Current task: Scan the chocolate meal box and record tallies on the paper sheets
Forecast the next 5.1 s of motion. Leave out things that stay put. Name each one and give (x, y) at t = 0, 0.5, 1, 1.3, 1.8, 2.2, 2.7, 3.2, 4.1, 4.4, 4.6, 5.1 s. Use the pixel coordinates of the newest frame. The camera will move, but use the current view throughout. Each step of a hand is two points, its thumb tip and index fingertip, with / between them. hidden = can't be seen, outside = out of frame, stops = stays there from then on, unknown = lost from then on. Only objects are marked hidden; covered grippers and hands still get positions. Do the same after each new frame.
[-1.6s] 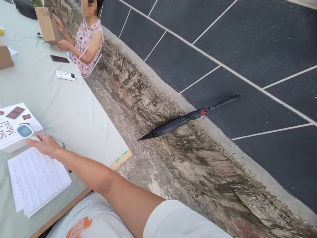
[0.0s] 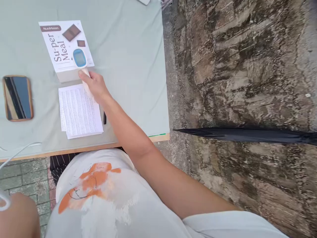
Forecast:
white Super Meal chocolate box: (67, 50) (67, 50) (67, 50) (69, 59) (71, 60) (72, 61) (74, 62) stops
white and blue infrared thermometer: (83, 68) (82, 66) (80, 70) (77, 73) (101, 94) (105, 89) (110, 90) stops
black pen: (105, 116) (105, 116) (105, 116) (105, 116) (105, 116) (105, 116) (105, 116) (108, 121) (110, 107) (108, 108) stops
right hand: (81, 63)/(80, 78) (78, 65)/(79, 78) (75, 71)/(80, 81) (75, 75)/(83, 85) (101, 97)/(103, 99) (105, 95)/(109, 88) (98, 103)/(101, 96) (105, 101)/(101, 93) (94, 99)/(94, 98) stops

